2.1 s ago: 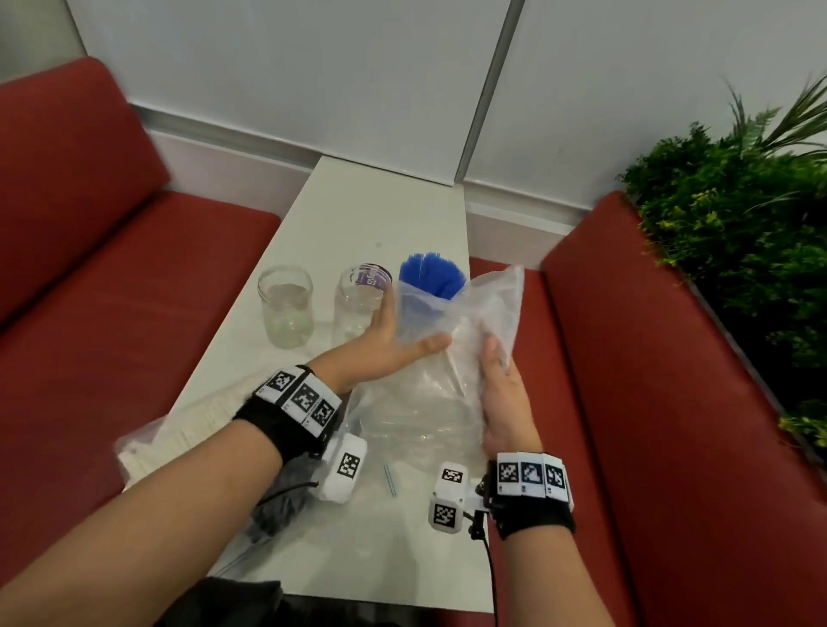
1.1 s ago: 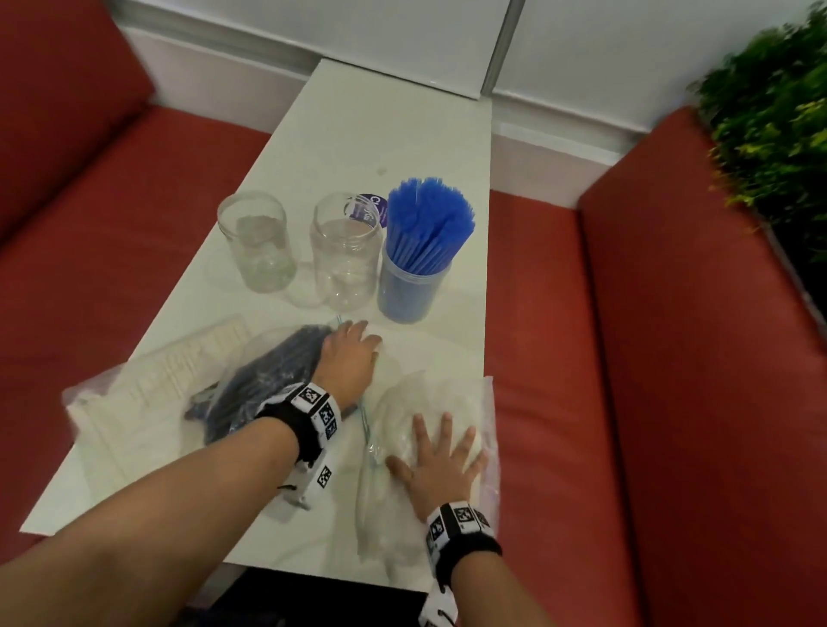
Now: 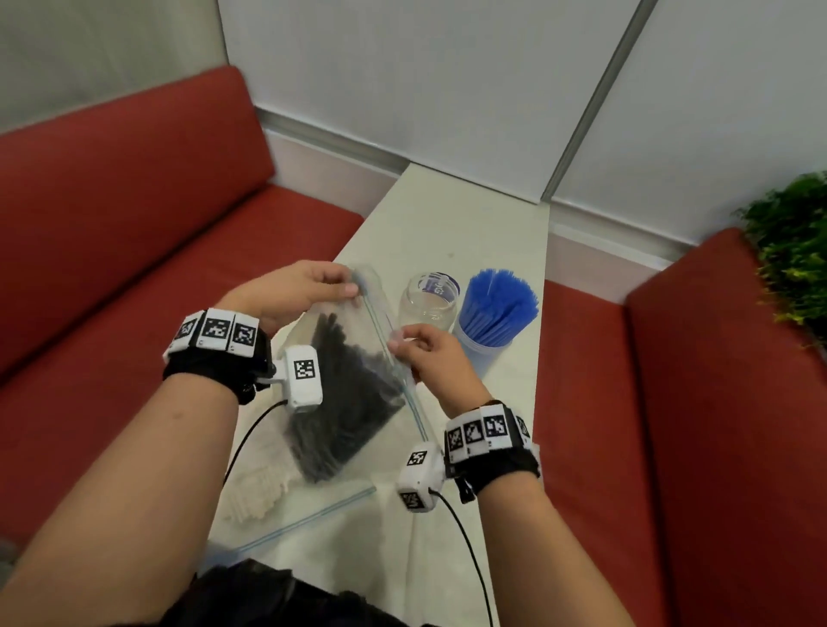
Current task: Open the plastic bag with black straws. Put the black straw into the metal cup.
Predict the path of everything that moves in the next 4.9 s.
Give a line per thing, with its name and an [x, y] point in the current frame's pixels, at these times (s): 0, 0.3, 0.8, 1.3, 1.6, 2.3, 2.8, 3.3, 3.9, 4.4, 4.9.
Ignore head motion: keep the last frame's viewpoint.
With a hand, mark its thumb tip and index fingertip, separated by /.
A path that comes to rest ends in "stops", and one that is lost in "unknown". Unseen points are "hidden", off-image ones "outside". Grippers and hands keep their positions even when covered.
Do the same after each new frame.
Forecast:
zip bag of black straws: [346, 388] [369, 355] [381, 363] [372, 370] [370, 372] [361, 407] [363, 413] [364, 408] [365, 409] [374, 411] [373, 405]
left hand: [358, 290]/[366, 294] [401, 298]/[384, 327] [358, 309]/[371, 313] [379, 299]/[385, 335] [375, 304]/[370, 336] [325, 393]/[349, 389] [342, 368]/[365, 367] [348, 348]/[364, 347] [352, 349]/[369, 349] [350, 348]/[367, 341] [349, 336]/[364, 330]
right hand: [392, 342]/[393, 337] [375, 324]/[372, 326] [444, 342]/[427, 332] [417, 338]/[404, 353] [427, 333]/[416, 354] [411, 421]/[416, 368] [370, 390]/[382, 358] [379, 356]/[380, 342] [383, 364]/[383, 354] [394, 383]/[381, 366] [403, 386]/[396, 368]

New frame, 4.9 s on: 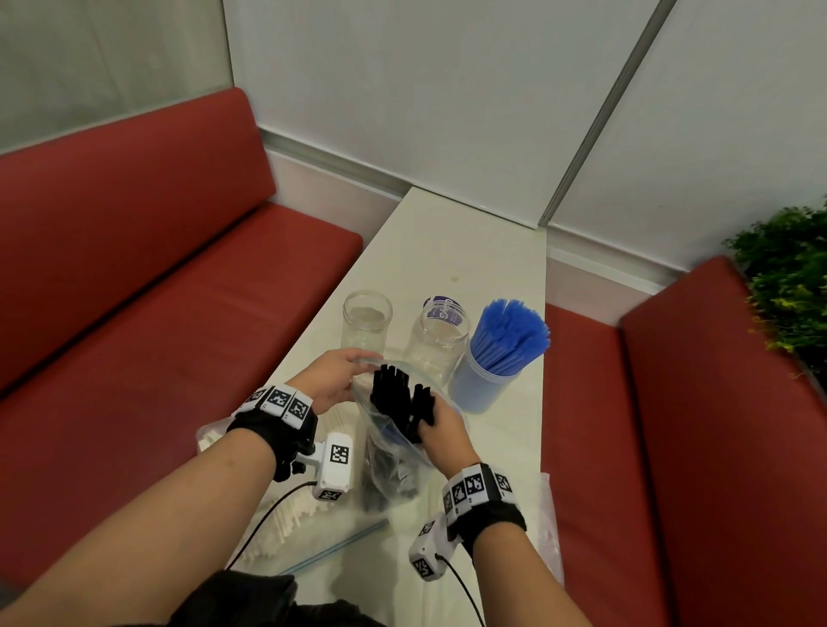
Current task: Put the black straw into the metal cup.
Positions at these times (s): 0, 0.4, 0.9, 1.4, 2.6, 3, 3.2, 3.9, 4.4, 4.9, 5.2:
zip bag of black straws: [394, 440] [393, 422] [394, 413] [396, 411] [395, 417] [401, 411] stops
bunch of black straws: [421, 407] [433, 381] [481, 258] [452, 308] [445, 321] [445, 321] [445, 321] hidden hidden hidden hidden
bunch of black straws: hidden hidden hidden hidden hidden [437, 371] [442, 372] [460, 305] [435, 313] hidden hidden
left hand: [368, 368]/[382, 362] [367, 359]/[377, 350] [360, 359]/[374, 353] [368, 360]/[377, 353] [374, 348]/[388, 352] [376, 340]/[392, 348] [377, 342]/[391, 350] [375, 346]/[389, 355] stops
right hand: [421, 419]/[413, 400] [423, 375]/[427, 363] [483, 238]/[487, 233] [449, 296]/[462, 284] [402, 406]/[404, 389] [424, 377]/[425, 367] [429, 374]/[429, 366] [452, 298]/[465, 283] [449, 311]/[440, 300] [396, 405]/[405, 411] [410, 396]/[413, 383]

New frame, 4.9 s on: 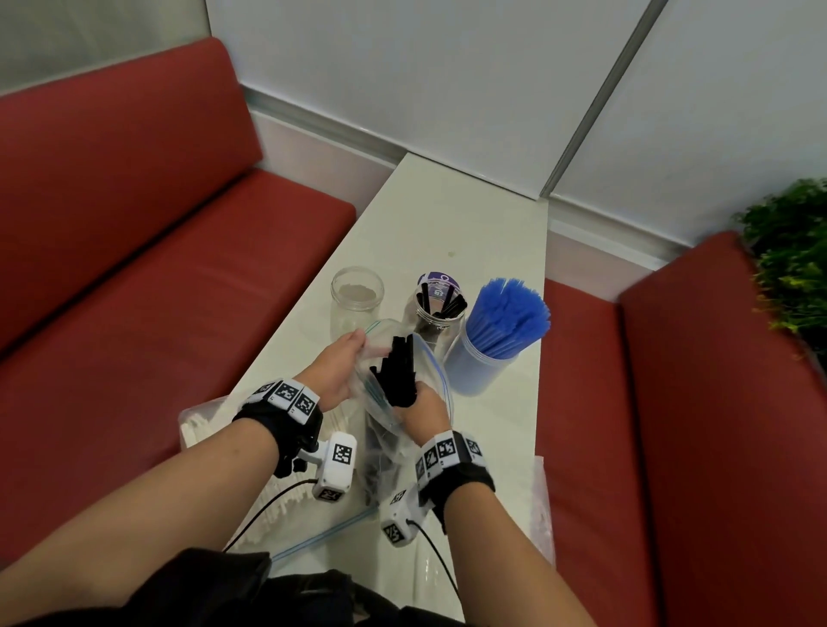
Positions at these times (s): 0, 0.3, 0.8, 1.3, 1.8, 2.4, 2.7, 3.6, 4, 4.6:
bunch of black straws: hidden [410, 364] [443, 312] [459, 272] [428, 285] hidden hidden hidden hidden hidden
bunch of black straws: hidden hidden hidden hidden hidden hidden [404, 390] [397, 373] [398, 368] [433, 330]
left hand: [363, 328]/[377, 343] [360, 325]/[374, 338] [358, 326]/[369, 337] [356, 331]/[369, 339] [355, 325]/[368, 339] [356, 331]/[361, 351] [356, 337]/[370, 350] [370, 325]/[385, 340] [362, 326]/[376, 342] [359, 324]/[377, 340]
right hand: [386, 391]/[396, 397] [401, 382]/[404, 368] [442, 281]/[445, 273] [459, 256]/[463, 252] [426, 293]/[435, 272] [388, 388]/[398, 373] [393, 406]/[400, 396] [386, 391]/[380, 383] [390, 379]/[390, 367] [430, 301]/[427, 299]

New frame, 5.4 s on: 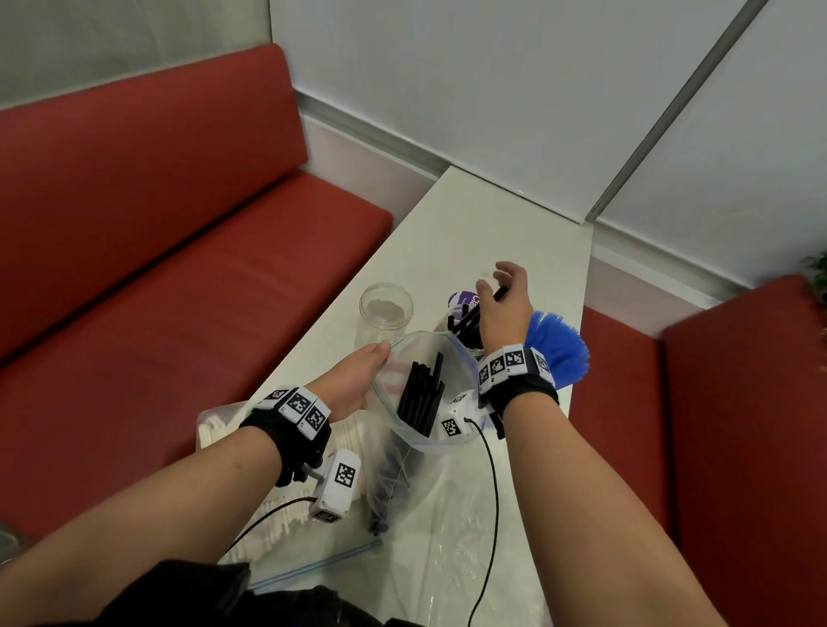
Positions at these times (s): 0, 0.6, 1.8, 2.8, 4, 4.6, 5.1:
zip bag of black straws: [410, 424] [405, 429] [401, 441] [395, 427] [409, 427] stops
bunch of black straws: hidden hidden [412, 412] [395, 399] [520, 293] [501, 309] [469, 317]
left hand: [388, 343]/[403, 356] [384, 343]/[389, 367] [377, 356]/[389, 363] [370, 347]/[387, 369] [391, 342]/[401, 364] stops
right hand: [485, 285]/[495, 267] [443, 343]/[438, 349] [414, 430]/[418, 404] [396, 409]/[398, 390] [529, 262]/[537, 252] [516, 287]/[524, 283] [445, 325]/[457, 312]

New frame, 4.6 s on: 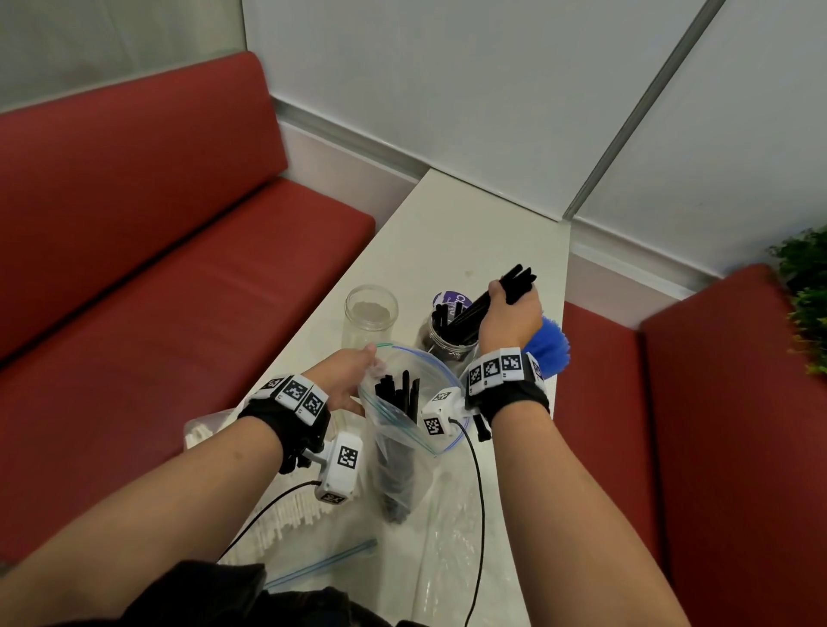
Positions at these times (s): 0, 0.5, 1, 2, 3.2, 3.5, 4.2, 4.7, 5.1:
bunch of black straws: [483, 305] [453, 315] hidden hidden hidden hidden hidden hidden hidden
bunch of black straws: hidden hidden [395, 397] [408, 398] [510, 270] [498, 303] [445, 312] hidden hidden
left hand: [376, 347]/[387, 368] [377, 345]/[386, 369] [370, 339]/[382, 363] [376, 326]/[388, 350] [368, 330]/[376, 353] [367, 332]/[376, 354] [369, 333]/[377, 356] [366, 332]/[375, 352] [373, 341]/[382, 367]
right hand: [496, 283]/[504, 279] [429, 323]/[441, 311] [396, 412]/[398, 399] [396, 407]/[399, 407] [539, 247]/[542, 247] [525, 276]/[529, 277] [427, 314]/[446, 291] [413, 358]/[406, 373] [396, 425]/[425, 405]

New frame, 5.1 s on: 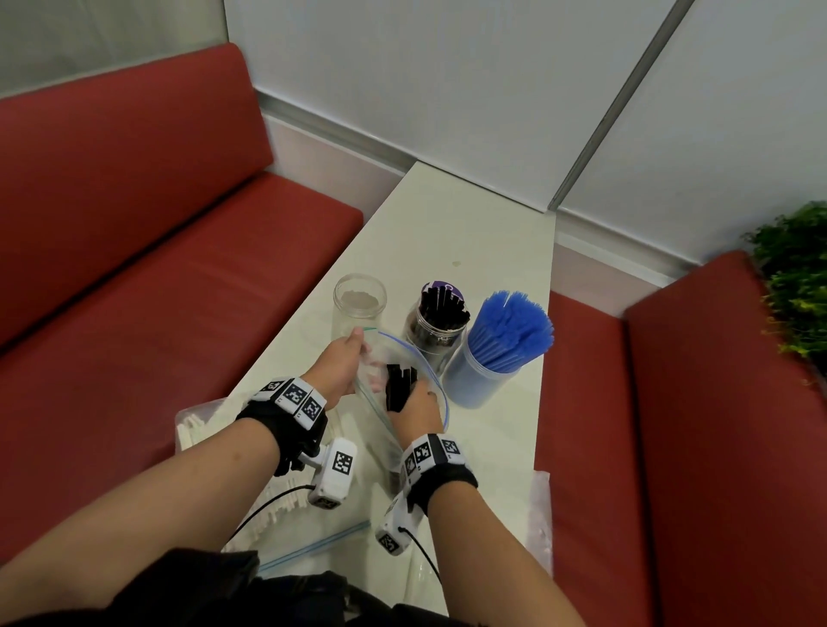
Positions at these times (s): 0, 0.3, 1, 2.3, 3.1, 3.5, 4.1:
bunch of black straws: [401, 385] [404, 387] [422, 372] [498, 278] [481, 266] [481, 260] [466, 252]
right hand: [386, 408]/[415, 389] [395, 395]/[416, 387] [413, 376]/[419, 353] [521, 263]/[534, 265] [494, 245]/[510, 244] [495, 245]/[523, 248] [477, 228]/[495, 222]

